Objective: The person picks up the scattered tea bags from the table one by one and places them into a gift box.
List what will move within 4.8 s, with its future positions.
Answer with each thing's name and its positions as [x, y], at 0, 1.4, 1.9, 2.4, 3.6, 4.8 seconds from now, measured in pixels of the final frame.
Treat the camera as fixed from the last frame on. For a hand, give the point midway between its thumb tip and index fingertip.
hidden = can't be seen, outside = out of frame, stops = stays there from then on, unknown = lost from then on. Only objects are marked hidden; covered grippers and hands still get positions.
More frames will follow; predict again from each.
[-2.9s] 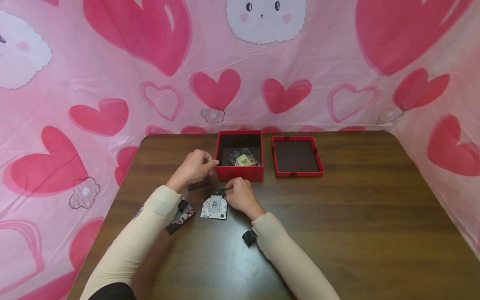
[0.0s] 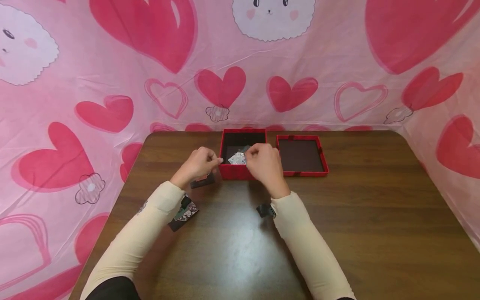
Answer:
orange floral tea bag: [203, 182] [203, 182] [198, 185] [197, 185] [226, 196] [241, 146]
right hand: [247, 154] [209, 181] [208, 183] [208, 187] [242, 190] [262, 142]

